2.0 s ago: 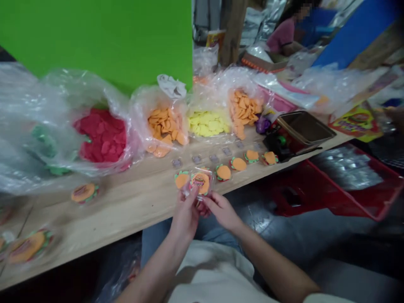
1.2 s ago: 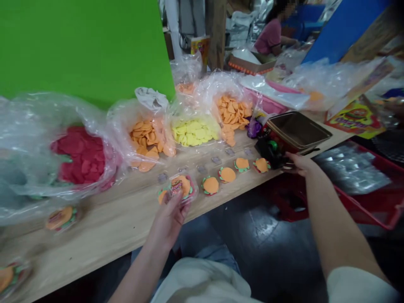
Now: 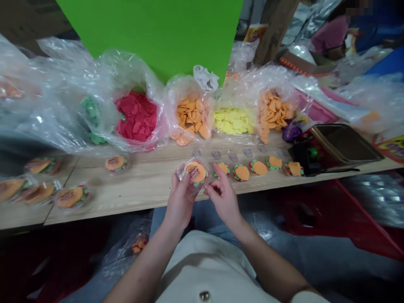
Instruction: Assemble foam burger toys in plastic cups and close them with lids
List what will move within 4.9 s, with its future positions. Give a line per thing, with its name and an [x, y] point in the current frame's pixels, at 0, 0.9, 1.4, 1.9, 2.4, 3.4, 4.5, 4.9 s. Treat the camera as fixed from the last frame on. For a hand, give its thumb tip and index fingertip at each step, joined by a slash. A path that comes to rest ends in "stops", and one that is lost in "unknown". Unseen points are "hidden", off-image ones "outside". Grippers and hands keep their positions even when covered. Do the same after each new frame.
foam burger in clear plastic case: [195, 173] [144, 187] [150, 164] stops
foam burger in clear plastic case: [199, 171] [199, 171] [199, 171] [196, 173] [187, 183] [187, 181] [190, 232] [193, 241]
left hand: [190, 175]/[187, 167] [124, 186]/[129, 182] [143, 163]/[134, 159] [189, 177]/[189, 177] [179, 181]/[180, 183] [178, 183]/[179, 183] [178, 225]/[180, 228] [181, 236]/[186, 232]
right hand: [207, 185]/[214, 166] [158, 225]/[158, 228] [189, 164]/[187, 164] [188, 149]/[188, 150] [198, 200]/[188, 183] [189, 194]/[190, 173] [198, 219]/[201, 225] [199, 223]/[202, 228]

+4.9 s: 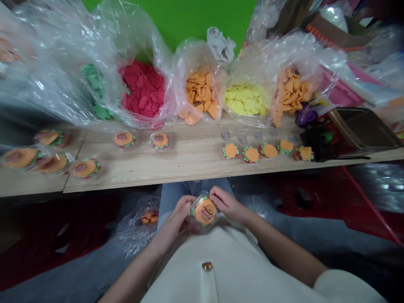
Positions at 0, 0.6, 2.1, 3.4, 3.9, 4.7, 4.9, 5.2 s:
foam burger in clear plastic case: [205, 211] [202, 186] [210, 221] [198, 185] [208, 215] [221, 222] [220, 226] [219, 220]
left hand: [194, 206]/[198, 204] [204, 195]/[194, 176] [199, 212]/[201, 212] [187, 184]/[187, 177] [200, 214]/[199, 206] [214, 212]/[211, 211] [215, 214]/[214, 214] [211, 208]/[211, 210]
right hand: [210, 196]/[212, 202] [216, 187]/[214, 194] [220, 212]/[222, 217] [212, 189]/[212, 195] [213, 205]/[218, 207] [229, 216]/[234, 217] [225, 220]/[228, 220] [227, 213]/[230, 214]

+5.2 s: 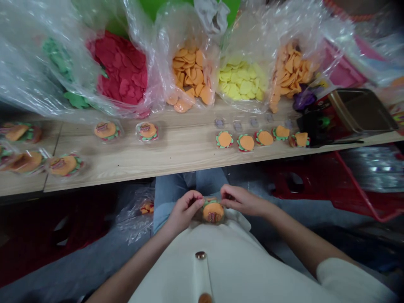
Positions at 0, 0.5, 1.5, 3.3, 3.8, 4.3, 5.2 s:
foam burger in clear plastic case: [213, 211] [211, 217] [210, 219] [206, 139] [191, 139] [177, 139] [138, 124]
left hand: [204, 200]/[204, 202] [207, 210]/[212, 211] [215, 206]/[216, 210] [204, 135]/[203, 127] [182, 138]/[184, 129] [163, 139]/[164, 129] [122, 134]/[116, 131]
right hand: [221, 204]/[224, 204] [225, 212]/[226, 215] [220, 214]/[223, 215] unknown

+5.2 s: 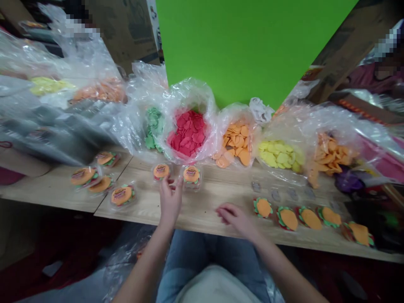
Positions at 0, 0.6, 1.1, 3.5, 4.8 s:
foam burger in clear plastic case: [263, 208] [266, 197] [235, 217] [214, 263] [236, 273]
left hand: [185, 186]/[178, 180] [257, 200]/[256, 202] [229, 215]/[227, 218] [199, 245]/[197, 255] [243, 289]/[233, 254]
right hand: [222, 209]/[220, 212] [300, 216]/[292, 214] [196, 191]/[198, 160] [225, 249]/[230, 264] [249, 261]/[248, 256]

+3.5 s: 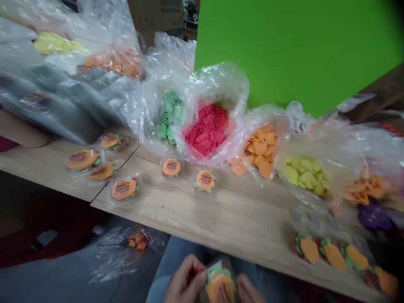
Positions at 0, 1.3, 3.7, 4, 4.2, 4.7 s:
foam burger in clear plastic case: [220, 284] outside [288, 236] [270, 228] stops
left hand: [208, 266]/[203, 275] outside/[247, 282] [298, 246]/[288, 228] [282, 242]/[268, 221] [279, 238]/[266, 219] [284, 246]/[271, 224]
right hand: [236, 272]/[238, 289] [269, 300]/[264, 290] unknown

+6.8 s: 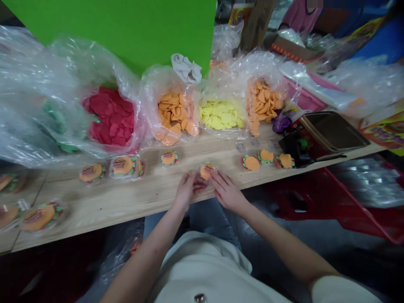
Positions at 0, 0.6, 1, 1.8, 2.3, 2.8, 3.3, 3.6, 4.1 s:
foam burger in clear plastic case: [122, 166] [122, 166] [122, 166] [112, 169] outside [8, 218] stops
foam burger in clear plastic case: [208, 172] [203, 173] [203, 179] [198, 239] [191, 243] [181, 250] [183, 254] [185, 258] [190, 246]
left hand: [195, 172]/[196, 176] [194, 172]/[193, 173] [195, 174]/[196, 179] [121, 168]/[99, 156] [17, 219]/outside [164, 241]/[164, 240] [166, 240]/[170, 243] [171, 246]/[172, 248] [172, 249]/[173, 243]
right hand: [216, 192]/[208, 179] [211, 175]/[210, 168] [210, 181]/[212, 174] [190, 248]/[186, 238] [179, 244]/[177, 235] [170, 252]/[171, 233] [189, 241]/[194, 247] [194, 243]/[200, 250] [185, 226]/[193, 231]

